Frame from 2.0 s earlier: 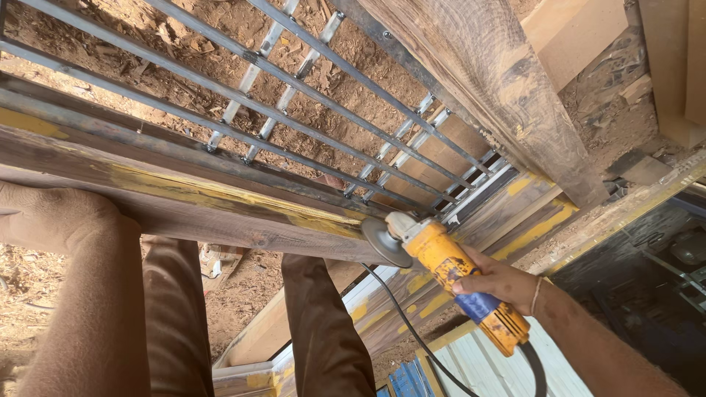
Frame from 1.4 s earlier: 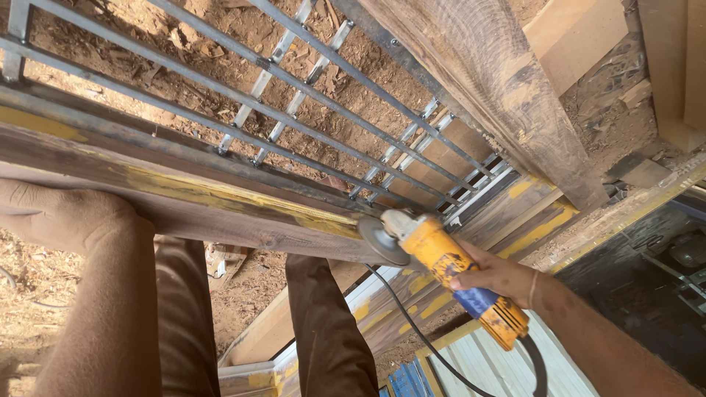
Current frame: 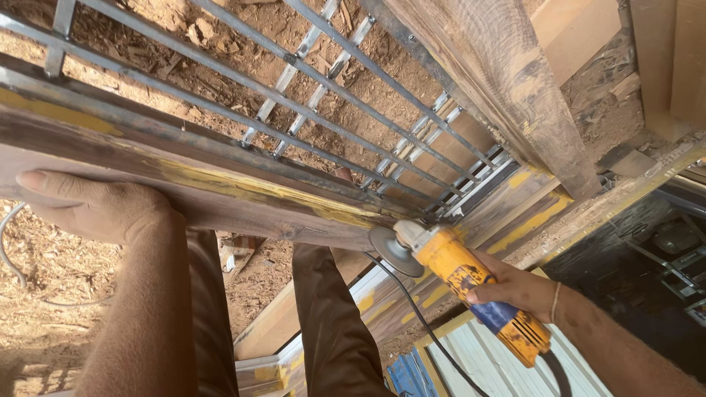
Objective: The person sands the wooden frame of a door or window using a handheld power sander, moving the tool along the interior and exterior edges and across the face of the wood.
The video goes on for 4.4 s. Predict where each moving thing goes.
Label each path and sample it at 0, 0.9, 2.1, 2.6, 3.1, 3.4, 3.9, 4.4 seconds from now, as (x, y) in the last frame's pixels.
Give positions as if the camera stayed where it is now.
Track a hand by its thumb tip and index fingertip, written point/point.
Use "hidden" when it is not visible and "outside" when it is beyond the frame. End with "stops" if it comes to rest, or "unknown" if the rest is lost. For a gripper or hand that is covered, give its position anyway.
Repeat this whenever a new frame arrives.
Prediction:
yellow corded disc sander: (458, 269) (456, 261) (481, 149) outside outside (365, 25) (547, 87) (608, 104)
left hand: (25, 185)/(29, 191) (12, 181)/(16, 190) (430, 189)/(389, 174) outside outside (401, 39)/(358, 26) (589, 105)/(537, 79) (626, 128)/(577, 93)
right hand: (464, 297)/(457, 256) (457, 287)/(453, 243) (456, 199)/(489, 128) outside (172, 40)/outside (358, 97)/(395, 42) (515, 136)/(545, 105) (583, 135)/(592, 120)

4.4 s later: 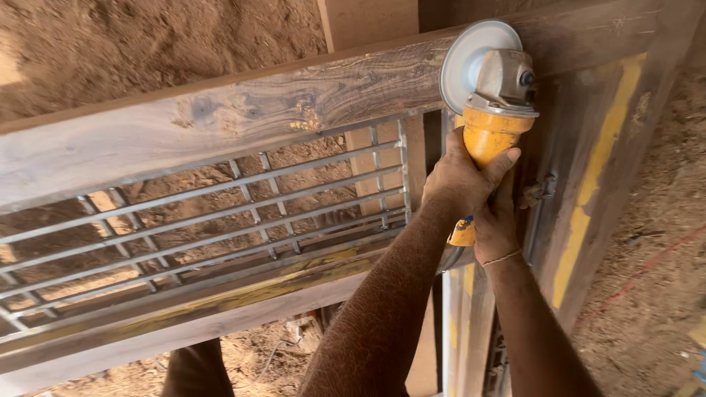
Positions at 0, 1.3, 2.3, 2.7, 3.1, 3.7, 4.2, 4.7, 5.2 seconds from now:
yellow corded disc sander: (490, 132) outside (291, 211) (478, 159) (579, 127) (378, 170) (243, 219) (50, 282) outside
left hand: (516, 157)/(456, 132) outside/(17, 248) (297, 242)/(285, 213) (508, 187)/(456, 164) (609, 150)/(543, 115) (404, 195)/(362, 160) (250, 249)/(229, 214) (34, 315)/(43, 272) outside
right hand: (467, 186)/(494, 151) outside/(27, 255) (295, 267)/(313, 230) (459, 213)/(474, 183) (539, 178)/(546, 148) (350, 223)/(378, 191) (219, 271)/(252, 234) (35, 341)/(73, 295) outside

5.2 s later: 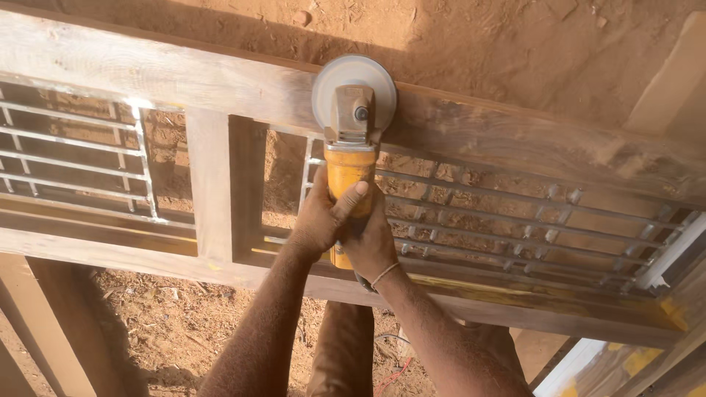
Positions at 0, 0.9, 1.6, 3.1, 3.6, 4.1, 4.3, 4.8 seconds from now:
yellow corded disc sander: (351, 165) (461, 213) (451, 201) (314, 153) (319, 235) (277, 318) (302, 330) (403, 336)
left hand: (363, 186)/(341, 162) (484, 247)/(439, 206) (240, 209)/(179, 147) (296, 272)/(242, 233) (343, 302)/(277, 280) (279, 330)/(275, 302) (315, 344)/(304, 317) (418, 356)/(402, 326)
right hand: (333, 216)/(364, 178) (447, 264)/(467, 233) (438, 236)/(446, 215) (312, 203)/(331, 154) (324, 284)/(343, 225) (299, 351)/(297, 303) (322, 363)/(325, 318) (413, 365)/(420, 331)

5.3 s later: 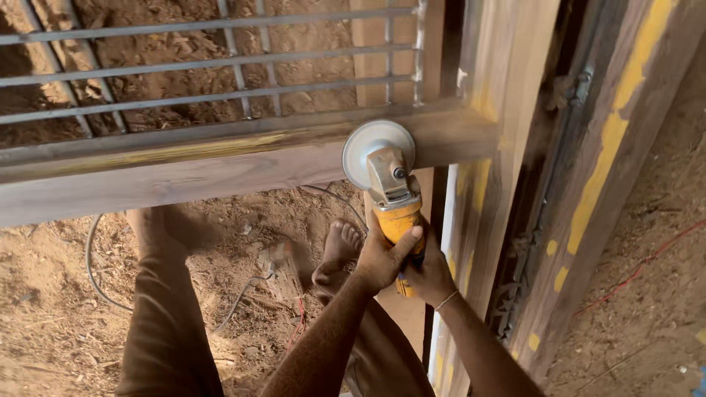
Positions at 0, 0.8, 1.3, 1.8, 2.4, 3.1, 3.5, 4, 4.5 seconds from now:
yellow corded disc sander: (395, 212) (284, 227) (99, 269) outside (152, 285) (466, 195) (451, 204) (337, 242) (140, 323)
left hand: (417, 232)/(395, 206) (290, 244)/(270, 223) (81, 282)/(89, 251) outside (122, 306)/(144, 266) (491, 213)/(454, 191) (483, 217)/(438, 197) (357, 255)/(332, 229) (137, 343)/(138, 303)
right hand: (402, 254)/(417, 213) (264, 255)/(289, 228) (82, 320)/(120, 271) outside (153, 326)/(178, 283) (439, 233)/(449, 214) (429, 239)/(450, 219) (317, 282)/(343, 250) (118, 371)/(162, 327)

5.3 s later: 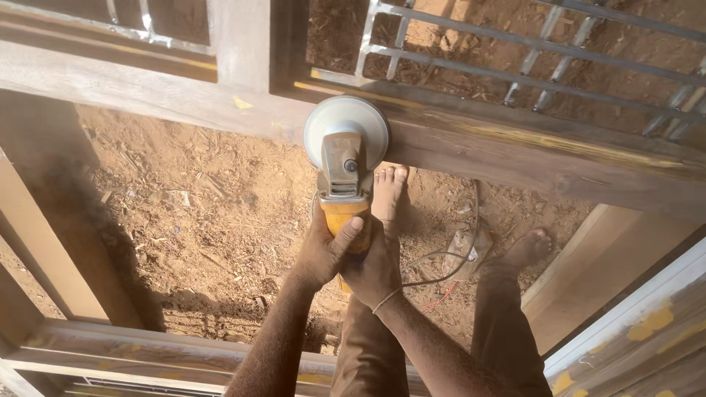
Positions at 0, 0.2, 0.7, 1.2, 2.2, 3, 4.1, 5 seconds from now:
yellow corded disc sander: (345, 207) (278, 184) (233, 174) (622, 225) outside outside outside outside
left hand: (361, 221)/(338, 193) (286, 196)/(282, 173) (231, 189)/(252, 165) (674, 250)/(614, 202) outside outside outside outside
right hand: (333, 246)/(352, 217) (277, 233)/(305, 195) (268, 242)/(286, 174) (587, 265)/(637, 225) outside outside outside outside

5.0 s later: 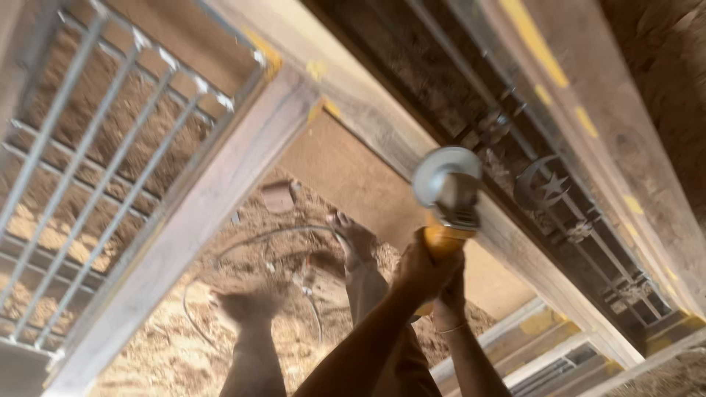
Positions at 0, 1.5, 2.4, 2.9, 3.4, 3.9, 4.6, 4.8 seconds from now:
yellow corded disc sander: (446, 234) outside outside outside outside (195, 366) (316, 164) (333, 119)
left hand: (459, 254)/(427, 230) outside/(6, 158) outside outside outside (178, 390)/(196, 364) (314, 181)/(290, 171) (337, 141)/(312, 141)
right hand: (426, 275)/(453, 242) (13, 208)/(14, 150) outside outside/(55, 392) outside (228, 384)/(203, 343) (345, 203)/(345, 166) (349, 175)/(357, 152)

